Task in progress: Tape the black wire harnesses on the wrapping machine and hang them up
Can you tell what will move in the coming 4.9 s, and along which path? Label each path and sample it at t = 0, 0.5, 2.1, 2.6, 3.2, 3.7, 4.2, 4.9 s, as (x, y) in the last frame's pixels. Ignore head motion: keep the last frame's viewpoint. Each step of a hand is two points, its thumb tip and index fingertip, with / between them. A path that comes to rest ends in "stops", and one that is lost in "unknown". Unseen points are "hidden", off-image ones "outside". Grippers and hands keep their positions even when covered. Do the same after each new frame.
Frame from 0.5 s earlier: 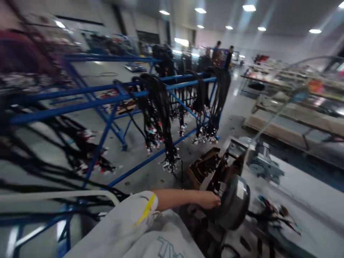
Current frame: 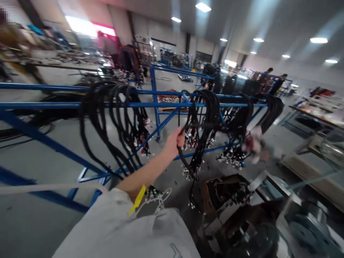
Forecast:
black wire harness: (182, 135) (144, 121) hidden hidden hidden hidden hidden hidden
black wire harness: hidden hidden (161, 128) (189, 156) (224, 189) (221, 202) (242, 221) (245, 230)
left hand: (182, 126)/(185, 136) (155, 138)/(155, 139) (154, 100)/(158, 103) (194, 147)/(191, 158) (220, 193)/(216, 194) (214, 190)/(205, 190) unknown

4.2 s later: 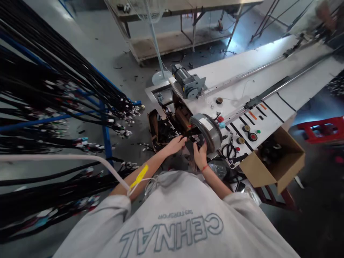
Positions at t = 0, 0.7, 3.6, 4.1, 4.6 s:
black wire harness: (185, 137) (190, 137) (187, 148) (190, 145) (193, 143)
right hand: (195, 142)/(197, 137) (192, 139)/(191, 139) (250, 132)/(257, 131) (247, 136)/(253, 134) (238, 146)/(249, 150)

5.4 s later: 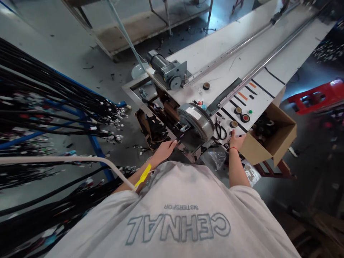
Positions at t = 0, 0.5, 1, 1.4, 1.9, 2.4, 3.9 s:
black wire harness: (179, 138) (173, 147) (175, 141) (171, 145) (180, 139) (172, 147) (167, 148)
left hand: (177, 141)/(173, 149) (170, 151)/(168, 158) (174, 144)/(172, 151) (167, 153)/(167, 158) (179, 142)/(177, 148) (170, 155)/(166, 157) (161, 158)/(160, 162)

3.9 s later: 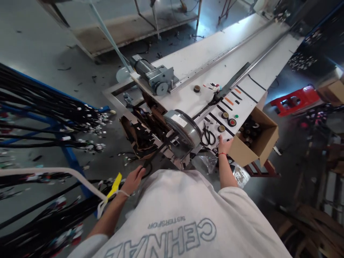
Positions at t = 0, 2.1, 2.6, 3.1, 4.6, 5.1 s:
black wire harness: (153, 156) (168, 138) (175, 137) (197, 113) (201, 119) (201, 119)
black scissors: (207, 134) (207, 134) (207, 134) (187, 167) (209, 131) (209, 131)
left hand: (147, 168)/(146, 172) (163, 141)/(167, 143) (180, 140)/(176, 142) (170, 129)/(164, 124) (175, 140)/(178, 138) unknown
right hand: (220, 135)/(232, 139) (203, 115)/(203, 114) unknown

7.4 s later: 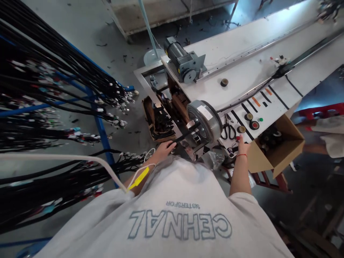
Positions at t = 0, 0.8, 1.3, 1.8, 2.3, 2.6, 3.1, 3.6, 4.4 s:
black wire harness: (184, 136) (185, 135) (187, 134) (185, 135) (183, 135) (188, 134) (181, 137) (183, 139) (189, 130)
left hand: (177, 143)/(173, 149) (175, 146)/(173, 150) (180, 137)/(177, 142) unknown

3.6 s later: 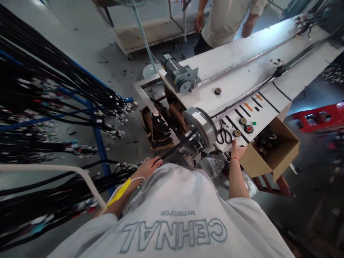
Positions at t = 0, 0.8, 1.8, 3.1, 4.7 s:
black wire harness: (180, 145) (186, 136) (181, 143) (180, 139) (181, 139)
left hand: (164, 160)/(161, 166) (178, 143)/(175, 149) (165, 158)/(166, 157) (166, 152)/(167, 160) (169, 156)/(168, 161)

